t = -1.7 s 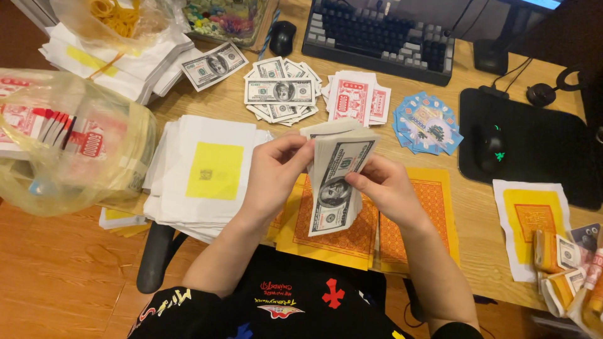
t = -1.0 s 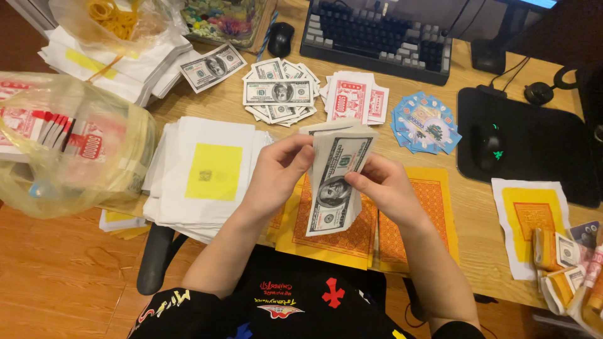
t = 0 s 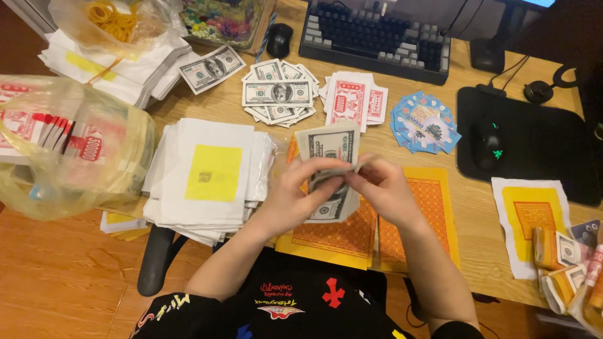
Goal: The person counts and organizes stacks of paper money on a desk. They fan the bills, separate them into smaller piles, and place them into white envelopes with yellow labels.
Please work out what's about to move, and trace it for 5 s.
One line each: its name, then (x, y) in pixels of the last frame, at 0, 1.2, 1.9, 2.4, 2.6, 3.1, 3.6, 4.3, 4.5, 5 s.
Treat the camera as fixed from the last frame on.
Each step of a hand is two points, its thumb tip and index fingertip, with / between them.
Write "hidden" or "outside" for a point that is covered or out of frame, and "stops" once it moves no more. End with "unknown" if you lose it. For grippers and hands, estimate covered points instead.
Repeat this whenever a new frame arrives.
stack of hundred-dollar bills: (330, 179) (359, 196) (366, 217) (365, 202) (344, 193) (197, 143) (237, 142) (283, 162) (291, 171) (306, 185)
thin bunch of hundred-dollar bills: hidden (372, 161) (413, 168) (419, 166) (396, 162) (318, 83) (285, 90) stops
red lighter: hidden hidden hidden hidden (398, 204) (398, 204) (398, 204) (403, 201) (412, 180) (368, 173)
left hand: (333, 182)/(338, 163) (356, 208)/(350, 206) (359, 223)/(362, 207) (356, 206)/(365, 195) (339, 195)/(343, 191) (189, 131)/(193, 127) (232, 129)/(237, 128) (258, 133)/(290, 127) (255, 143)/(297, 135) (288, 161)/(326, 154)
right hand: (343, 174)/(341, 167) (357, 166)/(348, 149) (424, 162)/(424, 134) (433, 159)/(422, 139) (420, 157)/(419, 148) (342, 75)/(342, 74) (312, 49)/(308, 51) (400, 213)/(399, 192) (411, 187)/(412, 170) (368, 180)/(367, 158)

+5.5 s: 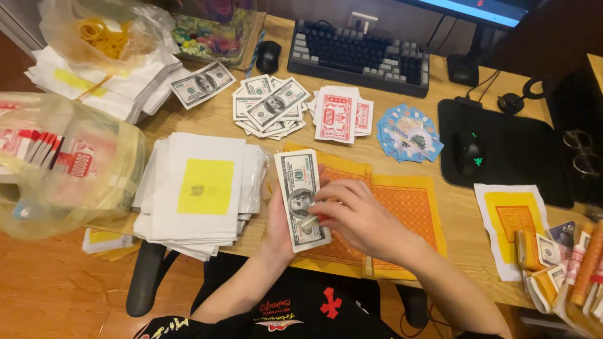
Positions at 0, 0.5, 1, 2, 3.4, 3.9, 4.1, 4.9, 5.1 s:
stack of hundred-dollar bills: (301, 199) (303, 198) (305, 204) (310, 198) (306, 201) (309, 197) (305, 195) (321, 186) (319, 183)
red lighter: (313, 220) (301, 215) hidden hidden hidden hidden hidden (346, 190) (395, 195)
left hand: (279, 177)/(318, 169) (267, 173)/(315, 169) (268, 176)/(316, 162) (285, 173)/(327, 173) (266, 163)/(320, 164) (277, 167)/(324, 169) (283, 160)/(307, 162) (312, 193)/(315, 189) (315, 185)/(312, 180)
right hand: (322, 217)/(311, 204) (312, 218)/(302, 208) (309, 219)/(304, 215) (311, 208)/(306, 203) (307, 217)/(300, 212) (308, 217)/(304, 213) (307, 207)/(307, 199) (336, 198)/(337, 179) (384, 196)/(387, 184)

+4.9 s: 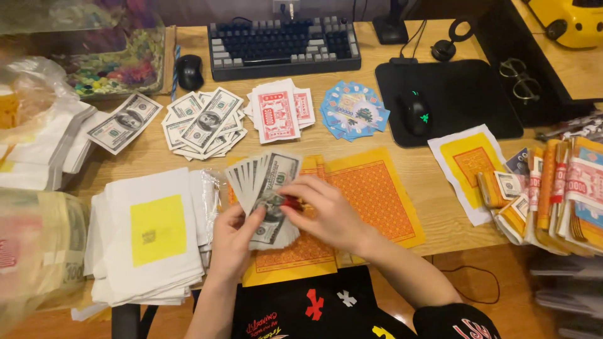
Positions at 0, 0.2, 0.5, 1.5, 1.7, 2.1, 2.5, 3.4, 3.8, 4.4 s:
stack of hundred-dollar bills: (270, 200) (265, 199) (275, 205) (302, 201) (305, 195) stops
red lighter: (287, 202) (346, 185) (357, 189) (354, 190) hidden hidden hidden hidden hidden hidden
left hand: (263, 210)/(266, 203) (261, 202)/(258, 197) (269, 205)/(265, 202) (275, 188)/(274, 187) (267, 175)/(267, 169) (269, 171)/(270, 165) (284, 173)/(282, 165) (289, 205)/(278, 179) (287, 208)/(276, 178) (289, 211)/(281, 181)
right hand: (284, 209)/(279, 190) (338, 188)/(337, 175) (354, 190)/(353, 181) (301, 202)/(304, 194) (306, 195)/(308, 187) (302, 197)/(302, 189) (305, 198)/(304, 188) (307, 202)/(308, 188) stops

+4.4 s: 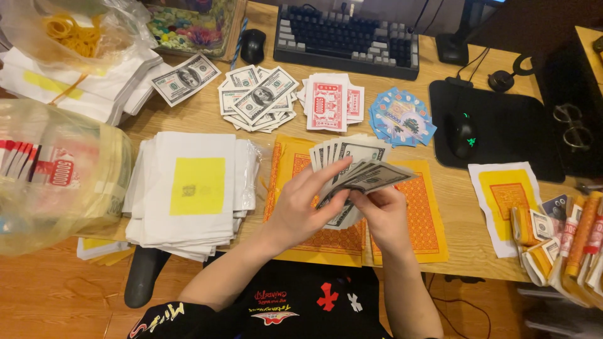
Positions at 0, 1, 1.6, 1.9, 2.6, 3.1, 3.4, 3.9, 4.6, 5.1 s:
stack of hundred-dollar bills: (353, 181) (359, 214) (338, 182) (223, 137) (255, 118) (324, 103) (324, 100) (331, 96) (331, 111) (337, 127)
thin bunch of hundred-dollar bills: hidden (351, 183) (312, 145) (294, 99) (274, 97) (259, 96) stops
single hundred-dollar bill: (187, 79) (187, 79) (187, 79) (187, 79) (187, 79) (199, 73) (221, 45) (298, 103) (301, 94) (329, 128)
left hand: (344, 192)/(347, 161) (350, 218)/(356, 208) (322, 184)/(321, 182) (212, 133)/(214, 144) (226, 102)/(223, 99) (186, 79)/(183, 46) (218, 49)/(220, 41) (295, 102)/(287, 89) (296, 107)/(277, 94) (307, 137)/(296, 98)
right hand: (347, 193)/(350, 177) (344, 190)/(343, 167) (339, 177)/(337, 160) (310, 104)/(312, 84) (254, 118)/(253, 109) (326, 97)/(318, 94) (328, 96)/(321, 91) (339, 101)/(329, 99) (347, 107)/(334, 99) (344, 139)/(348, 126)

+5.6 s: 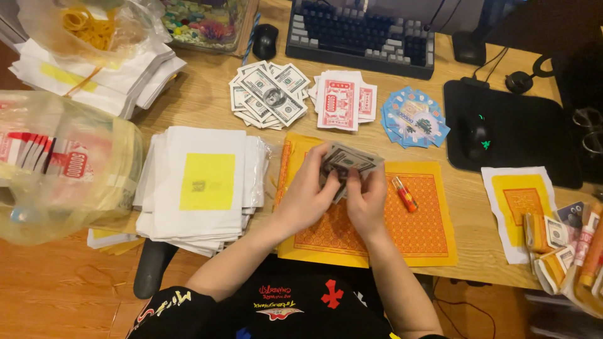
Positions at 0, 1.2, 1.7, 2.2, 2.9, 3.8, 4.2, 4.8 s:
stack of hundred-dollar bills: (349, 168) (374, 144) (364, 143) (266, 82) (261, 92) stops
red lighter: (404, 194) (404, 194) (404, 194) (404, 194) (428, 188) (482, 219) stops
bunch of white papers with yellow squares: (207, 182) (207, 182) (207, 182) (207, 182) (207, 182) (207, 182) (201, 182) (116, 167)
orange patterned paper with yellow border: (413, 213) (413, 213) (413, 213) (413, 213) (413, 213) (413, 213) (415, 216) (433, 207)
left hand: (335, 172)/(335, 142) (339, 173)/(341, 150) (330, 166)/(334, 153) (254, 97)/(250, 89) (189, 168)/(182, 157) (192, 180)/(155, 152) (190, 180)/(169, 167) (118, 172)/(113, 129)
right hand: (352, 172)/(359, 154) (377, 146)/(400, 123) (370, 145)/(380, 123) (401, 144)/(403, 128) (422, 189)/(426, 176) (416, 205)/(439, 207) (433, 209)/(442, 200) (450, 206)/(455, 197)

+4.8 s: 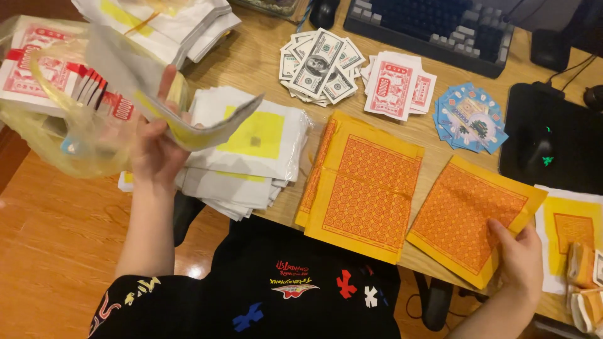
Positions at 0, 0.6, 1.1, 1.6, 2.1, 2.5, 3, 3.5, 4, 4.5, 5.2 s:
bunch of white papers with yellow squares: (174, 118) (252, 146) (309, 142) (323, 142) (322, 124) (328, 130) (418, 193) (418, 187) (412, 203) (376, 208) (416, 163)
orange patterned paper with yellow border: (474, 219) (479, 222) (519, 218) (513, 229) (511, 227) (509, 224) (510, 183) (503, 193) (494, 146) (467, 201) (451, 97)
left hand: (168, 123)/(167, 79) (225, 124)/(235, 115) (302, 103)/(313, 102) (296, 122)/(344, 96) (292, 127)/(345, 107) (309, 138)/(353, 125) (394, 154)/(386, 146) (400, 147)/(396, 148) (395, 181)/(403, 164) (403, 182)/(384, 173) (350, 148)/(357, 129)
right hand: (494, 223)/(501, 214) (504, 222)/(512, 212) (558, 229)/(569, 218) (543, 234)/(582, 214) (541, 236)/(579, 214) (539, 231)/(573, 211) (464, 195)/(518, 163) (472, 201)/(500, 162) (448, 206)/(504, 174) (440, 249)/(430, 193) (458, 155)/(470, 134)

